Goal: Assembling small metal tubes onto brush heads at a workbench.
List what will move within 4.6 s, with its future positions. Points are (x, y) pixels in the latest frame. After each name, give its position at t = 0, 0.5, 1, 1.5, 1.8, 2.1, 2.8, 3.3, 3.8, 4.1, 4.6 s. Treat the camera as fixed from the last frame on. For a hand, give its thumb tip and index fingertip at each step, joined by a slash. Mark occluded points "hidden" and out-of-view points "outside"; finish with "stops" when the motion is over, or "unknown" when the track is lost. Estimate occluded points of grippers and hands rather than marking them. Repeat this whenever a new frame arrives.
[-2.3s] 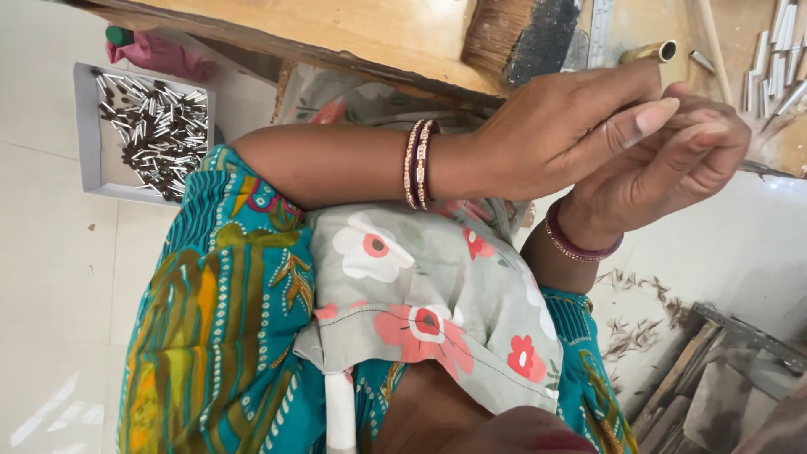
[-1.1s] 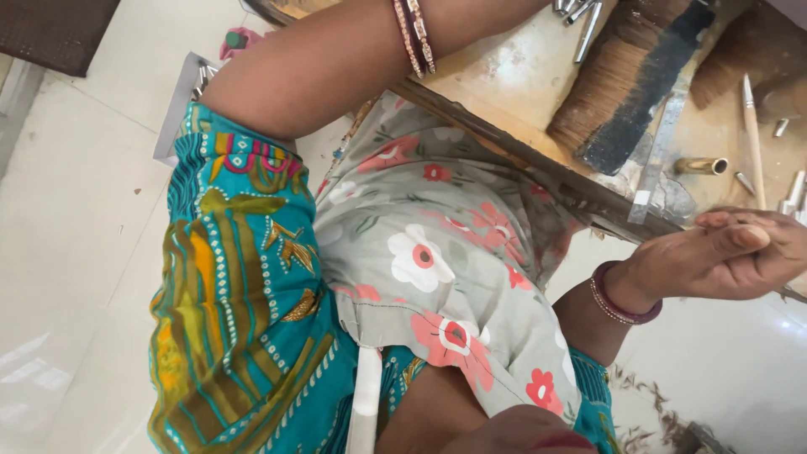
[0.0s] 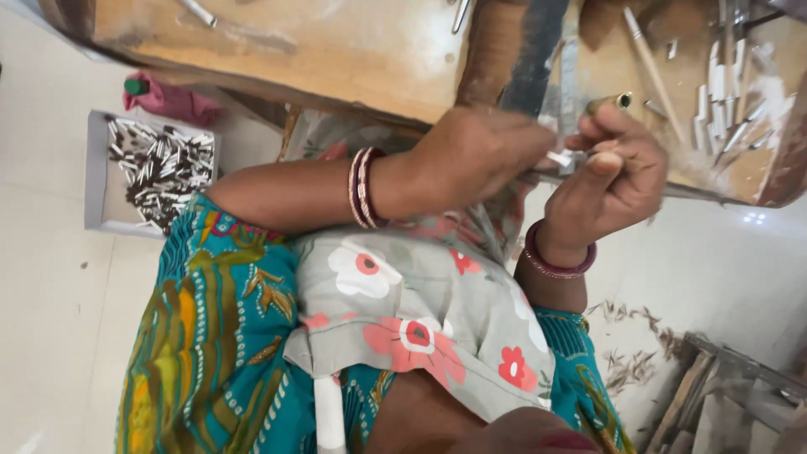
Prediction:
wooden-handled thin brush: (656, 76) (656, 76) (656, 76) (656, 76) (656, 76) (656, 76) (653, 93) (651, 90) (618, 153) (551, 174) (551, 151)
silver metal ferrule: (557, 159) (556, 149) (552, 161) (543, 159) (543, 152) (552, 159) (509, 58) (500, 50) (537, 144) (541, 167) (502, 52)
brown bristle tuft: hidden (577, 156) (569, 170) (571, 178) (573, 161) (583, 167) hidden hidden hidden hidden hidden
left hand: (530, 176)/(535, 160) (539, 154)/(549, 136) (538, 168)/(546, 144) (535, 167)/(537, 150) (538, 159)/(540, 138) (545, 169)/(546, 149) (525, 89)/(514, 71) (508, 67)/(495, 59) (534, 146)/(529, 126) (539, 177)/(538, 155) (504, 68)/(504, 72)
right hand: (605, 162)/(605, 148) (593, 167)/(592, 156) (562, 178)/(578, 162) (541, 191)/(576, 145) (579, 179)/(598, 154) (550, 245)/(617, 138) (650, 130)/(661, 120) (660, 132)/(668, 128) (626, 188)/(644, 180) (541, 179)/(556, 160) (553, 152)/(569, 143)

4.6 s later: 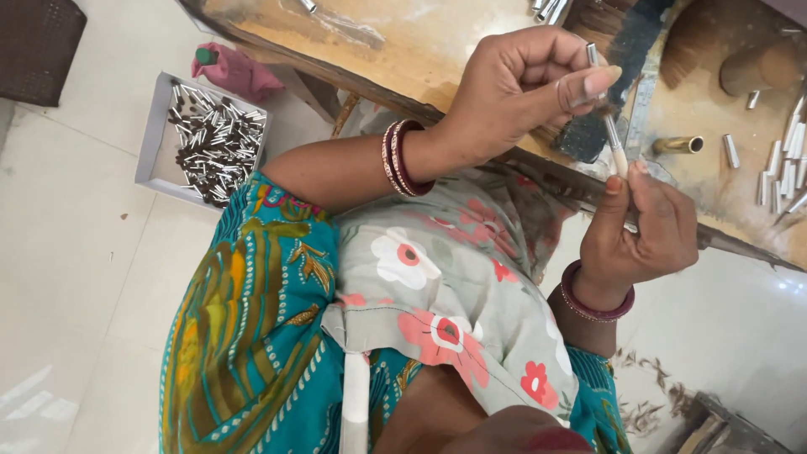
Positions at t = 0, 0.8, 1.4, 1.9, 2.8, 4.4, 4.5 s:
wooden-handled thin brush: (622, 170) (710, 134) (708, 143) stops
silver metal ferrule: (594, 63) (621, 144) (609, 190) (610, 195) (627, 221) hidden hidden
brown bristle tuft: hidden (620, 130) hidden hidden (632, 199) hidden hidden
left hand: (594, 80)/(589, 84) (620, 151)/(589, 156) (612, 162)/(611, 162) (613, 159)/(605, 169) (550, 233)/(539, 218) unknown
right hand: (617, 171)/(636, 165) (663, 185)/(690, 163) (593, 206)/(606, 189) (595, 214)/(605, 197) (625, 235)/(635, 223) (575, 144)/(582, 131) (578, 149)/(590, 140)

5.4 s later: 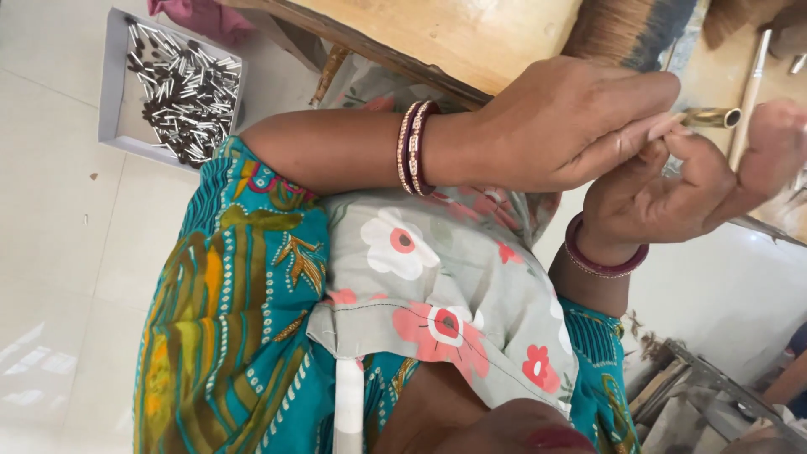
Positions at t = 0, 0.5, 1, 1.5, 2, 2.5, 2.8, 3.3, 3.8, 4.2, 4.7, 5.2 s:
brass tube: (711, 117) (711, 117) (711, 117) (711, 117) (711, 117) (706, 112) (725, 113) (730, 122) (728, 109) (711, 118) (719, 101) (719, 101)
brown bristle tuft: hidden (691, 109) (766, 131) (762, 115) (757, 97) (708, 107) (726, 107) (732, 119) (733, 105) (744, 128) (761, 169) (735, 174)
left hand: (654, 142)/(644, 116) (664, 90)/(676, 77) (710, 107)/(732, 67) (738, 109)/outside unknown
right hand: (660, 139)/(686, 132) (712, 186)/(748, 164) (792, 148)/(782, 144) (752, 120)/(742, 133) (715, 143)/outside (668, 104)/(692, 117) (681, 102)/(704, 110) (674, 106)/(706, 118) (679, 112)/(705, 121) (709, 129)/(725, 121) outside/(778, 185) (733, 201)/(732, 166)

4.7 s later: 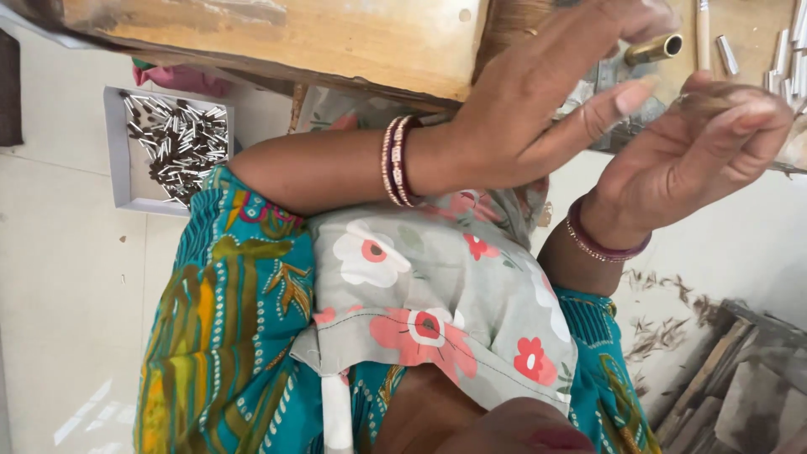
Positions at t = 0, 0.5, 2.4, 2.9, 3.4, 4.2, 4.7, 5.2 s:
silver metal ferrule: hidden hidden hidden (546, 148) (583, 117) (573, 125) (571, 122) (577, 144)
brown bristle tuft: (701, 107) (665, 116) hidden hidden (610, 125) (607, 143) (608, 133) hidden
left hand: (631, 95)/(641, 37) (635, 118)/(637, 98) (416, 1)/outside (553, 173)/(555, 153) (558, 119)/(575, 94) (547, 128)/(564, 101) (563, 137)/(568, 105) (547, 151)/(561, 130)
right hand: (756, 120)/(725, 120) (675, 142)/(672, 111) (682, 114)/(673, 109) (628, 128)/(630, 111) (633, 137)/(638, 119) (555, 182)/(628, 100) (566, 233)/(674, 110) (574, 155)/(593, 129)

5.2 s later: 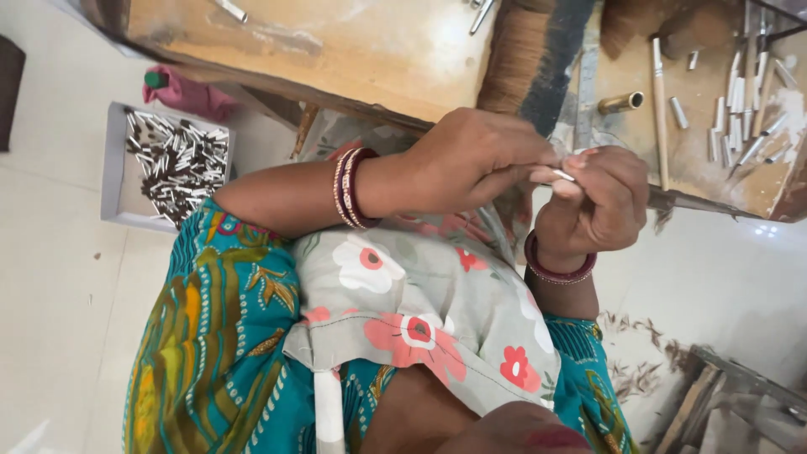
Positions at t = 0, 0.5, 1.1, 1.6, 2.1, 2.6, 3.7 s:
wooden-handled thin brush: (659, 113) (659, 113) (696, 146) (572, 154) (648, 90) (638, 100) (638, 100)
silver metal ferrule: (562, 174) (556, 111) (516, 43) (534, 63) (547, 120) (555, 167) (594, 195)
brown bristle tuft: hidden hidden hidden hidden (545, 107) hidden (613, 178)
left hand: (535, 179)/(548, 161) (546, 128)/(559, 114) (512, 59)/(508, 60) (526, 86)/(524, 83) (537, 129)/(534, 125) (549, 149)/(549, 143) (558, 208)/(552, 186)
right hand: (560, 183)/(576, 162) (551, 143)/(566, 136) (669, 161)/(676, 168) (570, 155)/(584, 158) (605, 149)/(628, 127) (543, 177)/(557, 161) (582, 216)/(608, 205)

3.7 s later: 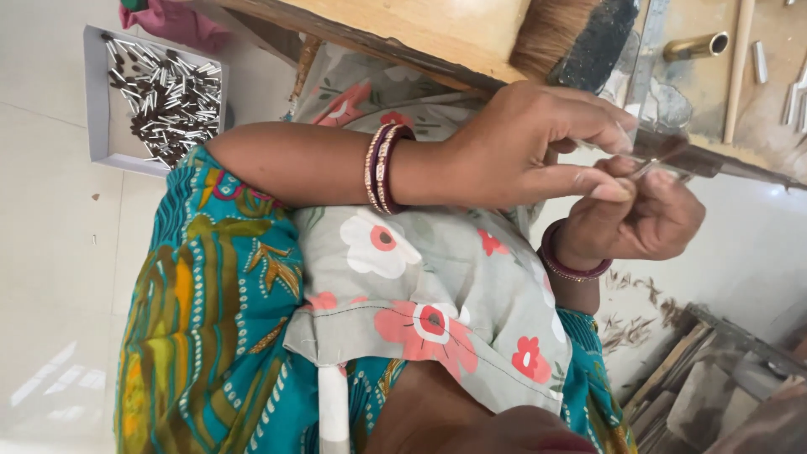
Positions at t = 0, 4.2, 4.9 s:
left hand: (604, 188)/(598, 158) (511, 45)/outside (532, 52)/(535, 9)
right hand: (623, 195)/(653, 182) (551, 74)/(554, 50) (636, 68)/(646, 69)

